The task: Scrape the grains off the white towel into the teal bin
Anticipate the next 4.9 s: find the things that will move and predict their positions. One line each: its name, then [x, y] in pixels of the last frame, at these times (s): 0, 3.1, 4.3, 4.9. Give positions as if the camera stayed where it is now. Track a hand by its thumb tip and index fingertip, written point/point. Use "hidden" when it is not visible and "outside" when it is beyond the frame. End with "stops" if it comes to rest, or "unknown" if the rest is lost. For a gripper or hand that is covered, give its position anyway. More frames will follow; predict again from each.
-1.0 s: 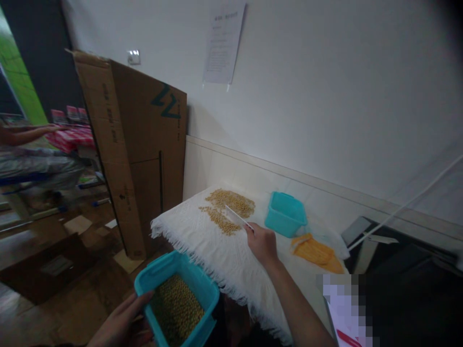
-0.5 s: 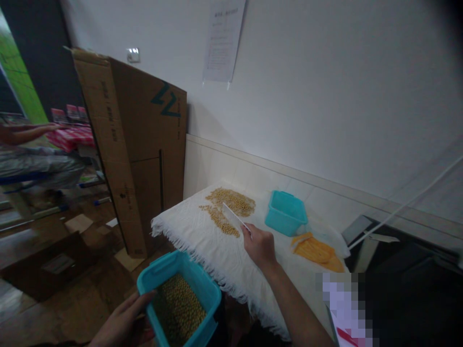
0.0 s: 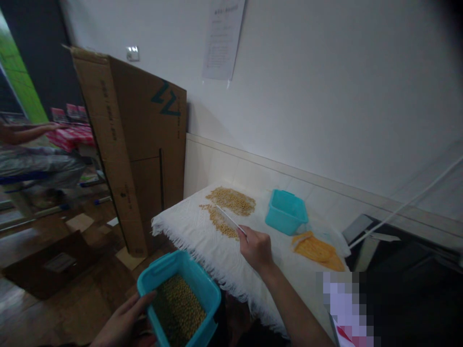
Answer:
white slotted plastic scraper: [231, 220] [250, 263] [249, 242] [247, 245]
left hand: [160, 289]/[155, 291] [167, 283]/[164, 280] stops
right hand: [241, 229]/[236, 228] [262, 253]/[264, 252] [259, 234]/[261, 231] [258, 237]/[258, 234]

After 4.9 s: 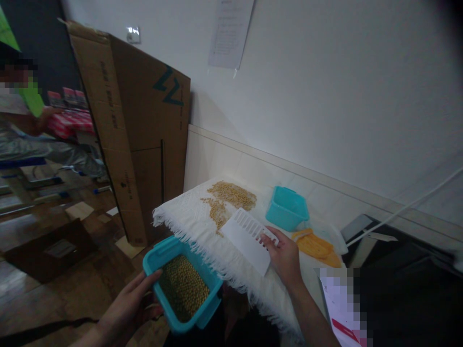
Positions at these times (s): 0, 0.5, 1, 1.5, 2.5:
white slotted plastic scraper: [249, 239] [247, 242] [236, 238] [214, 262] [244, 238]
right hand: [260, 232]/[259, 229] [257, 234]/[256, 230] [247, 234]/[244, 230] [240, 274]/[224, 264] [260, 253]/[254, 244]

